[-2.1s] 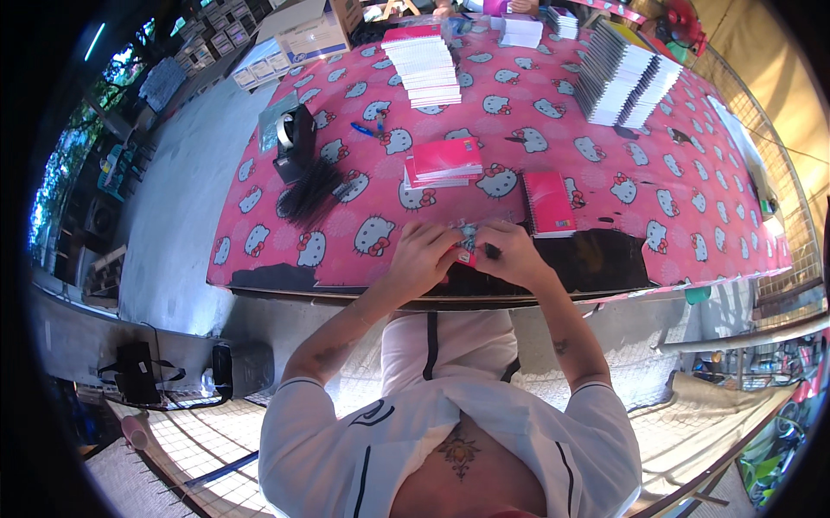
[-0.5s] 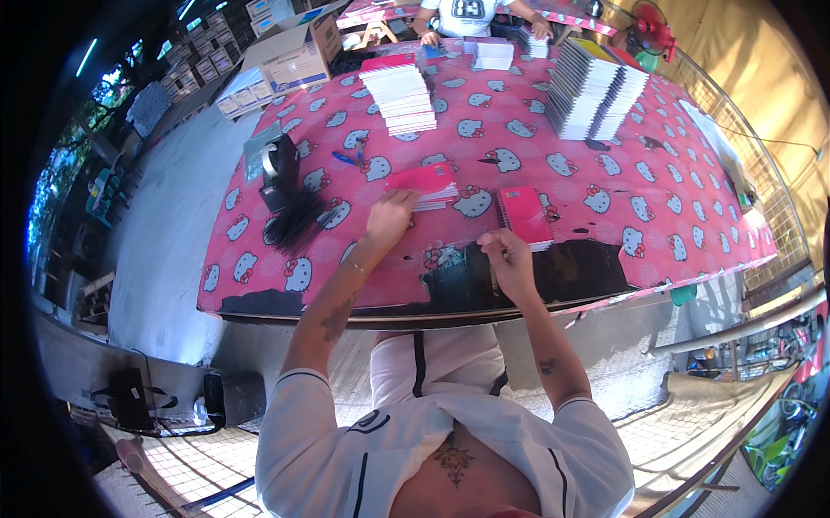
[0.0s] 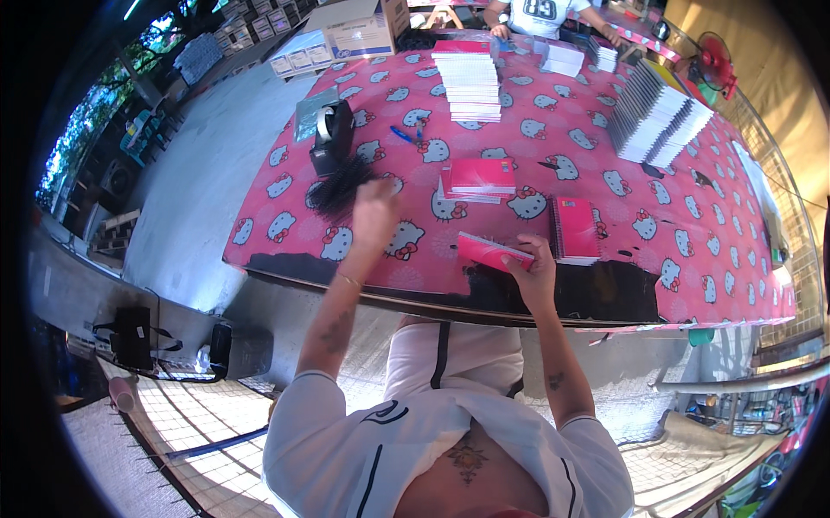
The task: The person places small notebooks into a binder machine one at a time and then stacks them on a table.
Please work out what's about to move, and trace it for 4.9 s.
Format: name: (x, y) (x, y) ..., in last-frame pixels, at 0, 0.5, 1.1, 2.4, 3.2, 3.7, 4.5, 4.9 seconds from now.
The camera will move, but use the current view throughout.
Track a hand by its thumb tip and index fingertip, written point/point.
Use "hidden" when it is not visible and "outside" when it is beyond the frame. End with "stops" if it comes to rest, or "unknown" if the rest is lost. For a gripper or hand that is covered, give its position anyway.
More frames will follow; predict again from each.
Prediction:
small pink notebook: (493, 253) (486, 251) (484, 259) (475, 262) (470, 271) (472, 273) (498, 282) (514, 263)
black spiral coil: hidden (415, 234) (435, 236) (440, 245) (457, 262) (470, 264) hidden hidden
left hand: (402, 207)/(403, 196) (425, 234)/(429, 217) (446, 244)/(447, 228) (471, 305)/(458, 259) (486, 311)/(490, 266) (497, 297)/(496, 259) (492, 281)/(495, 269) (500, 258)/(512, 244)
right hand: (503, 258)/(514, 237) (495, 259)/(490, 243) (495, 265)/(489, 249) (485, 269)/(480, 252) (479, 281)/(473, 264) (478, 284)/(476, 268) (510, 283)/(513, 277) (540, 259)/(548, 242)

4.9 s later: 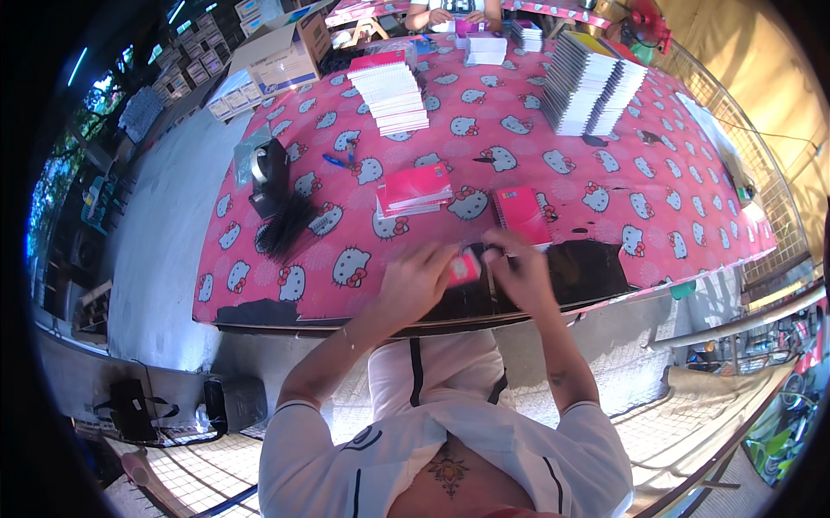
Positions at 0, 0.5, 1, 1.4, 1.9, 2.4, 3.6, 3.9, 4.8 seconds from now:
small pink notebook: (459, 269) (522, 216) stops
small pink notebook: (416, 183) (416, 183) (416, 183) (449, 263) (436, 275) (443, 274) (429, 273) (430, 274) (439, 263)
blue-handled pliers: (340, 159) (340, 159) (340, 159) (340, 159) (340, 159) (287, 178) (239, 282) stops
black spiral coil: hidden hidden hidden hidden hidden hidden (360, 267) (363, 265) (400, 243)
left hand: (446, 267)/(454, 250) (502, 236)/(510, 231) (406, 204)/(411, 191) (428, 254)/(438, 244) (331, 187)/(333, 167) (299, 202)/(298, 195) (382, 273)/(379, 260) (383, 272)/(380, 260) (440, 309)/(419, 265)
right hand: (488, 258)/(492, 239) (530, 250)/(546, 216) (609, 242)/(603, 245) (455, 266)/(466, 233) (451, 281)/(453, 272) (457, 283)/(456, 268) (443, 278)/(438, 263) (443, 277)/(439, 264) (447, 270)/(445, 252)

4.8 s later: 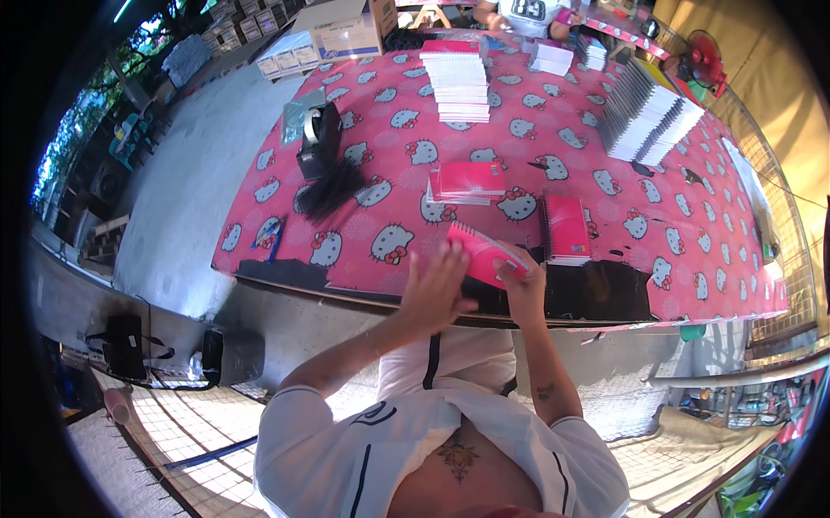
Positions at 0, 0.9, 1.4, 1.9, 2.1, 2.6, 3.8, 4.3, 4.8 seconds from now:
small pink notebook: (486, 256) (478, 263) (468, 261) (476, 266) (480, 267) (464, 254) (478, 287) (463, 271) (462, 272)
blue-handled pliers: (271, 237) (271, 237) (271, 237) (271, 237) (271, 237) (271, 237) (271, 237) (272, 232) (441, 289)
black spiral coil: (449, 229) (463, 250) (463, 250) (470, 259) (469, 256) (466, 248) (468, 267) hidden hidden
left hand: (474, 302)/(463, 255) (481, 288)/(477, 248) (479, 312)/(468, 265) (489, 292)/(475, 240) (499, 280)/(481, 225) (497, 309)/(482, 259) (473, 282)/(469, 263) (275, 230)/(259, 214) (423, 276)/(443, 281)
right hand: (491, 265)/(492, 248) (479, 271)/(475, 254) (478, 270)/(475, 256) (477, 274)/(472, 256) (478, 275)/(472, 255) (478, 270)/(483, 237) (495, 286)/(486, 257) (471, 265)/(473, 254) (462, 263)/(465, 252)

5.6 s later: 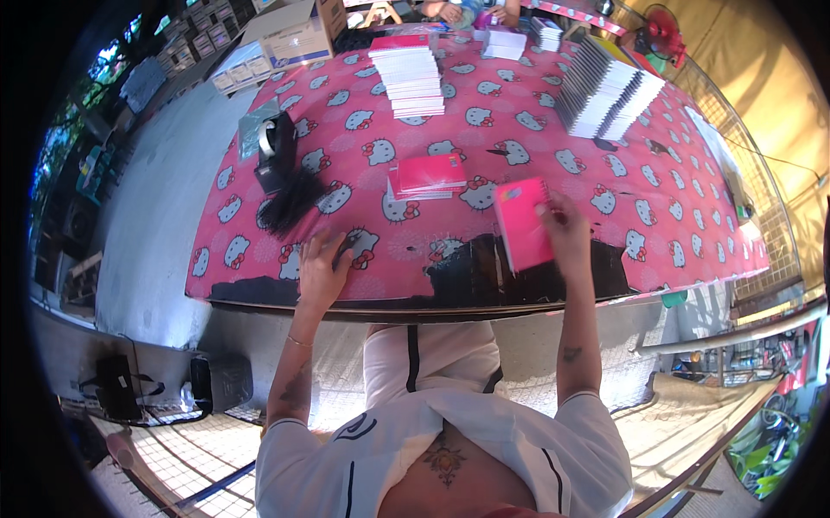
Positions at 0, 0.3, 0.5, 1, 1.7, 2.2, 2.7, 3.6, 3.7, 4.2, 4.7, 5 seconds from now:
small pink notebook: (524, 224) (533, 210) (535, 209) (545, 218) (541, 209) (534, 213) stops
small pink notebook: (431, 172) (431, 172) (431, 172) (431, 172) (431, 172) (430, 172) (457, 246) (451, 246) (450, 246) (450, 256) (445, 265) (443, 261)
black spiral coil: hidden hidden hidden hidden hidden hidden hidden (381, 232) (380, 231) (397, 239) (402, 241) (411, 243)
left hand: (348, 251)/(345, 235) (401, 225)/(400, 210) (441, 200)/(441, 186) (547, 184)/(537, 171) (525, 208)/(516, 194) (441, 193)/(443, 173) (382, 206)/(383, 196) (403, 237)/(402, 225) (406, 237)/(404, 222) (419, 252)/(419, 235) (420, 262)/(413, 231) (415, 253)/(412, 241)
right hand: (539, 208)/(545, 191) (543, 197)/(554, 191) (544, 196)/(556, 190) (562, 225)/(565, 220) (563, 204)/(559, 194) (585, 208)/(591, 191) (473, 258)/(482, 236) (460, 252)/(454, 237) (460, 253)/(455, 237) (460, 262)/(454, 248) stops

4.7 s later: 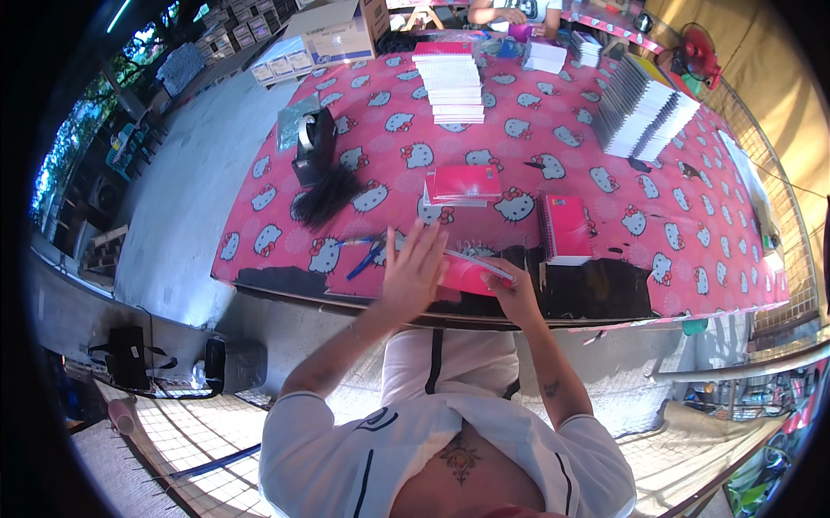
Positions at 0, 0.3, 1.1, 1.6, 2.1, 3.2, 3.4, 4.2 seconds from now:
small pink notebook: (475, 272) (473, 268) (474, 264) (475, 271) (464, 272) (465, 266) (465, 266) (554, 213)
blue-handled pliers: (364, 254) (364, 254) (364, 254) (364, 254) (364, 254) (437, 285) (437, 283) (370, 251)
black spiral coil: (434, 245) (443, 248) (456, 247) (468, 262) (465, 264) hidden hidden hidden
left hand: (450, 267)/(446, 236) (446, 258)/(444, 246) (473, 288)/(459, 239) (486, 280)/(473, 230) (501, 297)/(486, 241) (425, 268)/(440, 272) (428, 268)/(445, 274) (542, 218)/(548, 177)
right hand: (484, 276)/(479, 260) (486, 272)/(481, 256) (484, 272)/(480, 254) (475, 283)/(470, 263) (476, 283)/(471, 262) (474, 258)/(475, 248) (473, 259)/(473, 248) (564, 203)/(559, 177)

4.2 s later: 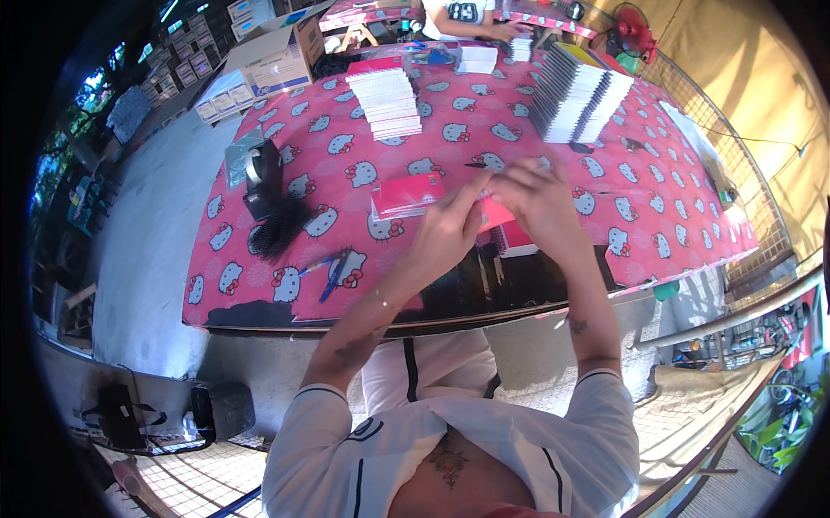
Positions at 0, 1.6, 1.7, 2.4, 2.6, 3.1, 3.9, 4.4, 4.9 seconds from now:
small pink notebook: (497, 207) (515, 219) stops
small pink notebook: (411, 192) (445, 262) (445, 263) (436, 264) (436, 264) (434, 269) (441, 272) (433, 274) (428, 278)
black spiral coil: hidden hidden hidden (350, 255) (350, 255) (369, 257) (397, 255) (392, 262) (403, 265)
left hand: (486, 215)/(485, 175) (340, 235)/(340, 224) (317, 234)/(315, 222) (378, 263)/(379, 253) (387, 263)/(387, 252) (393, 262)/(392, 249) (432, 295)/(407, 249) (430, 283)/(420, 250) (447, 305)/(428, 258)
right hand: (505, 196)/(495, 172) (454, 267)/(460, 247) (453, 266)/(458, 246) (444, 271)/(438, 256) (444, 271)/(438, 256) (443, 273)/(436, 260) (443, 275)/(437, 258) (440, 280)/(431, 264) (435, 283)/(428, 266)

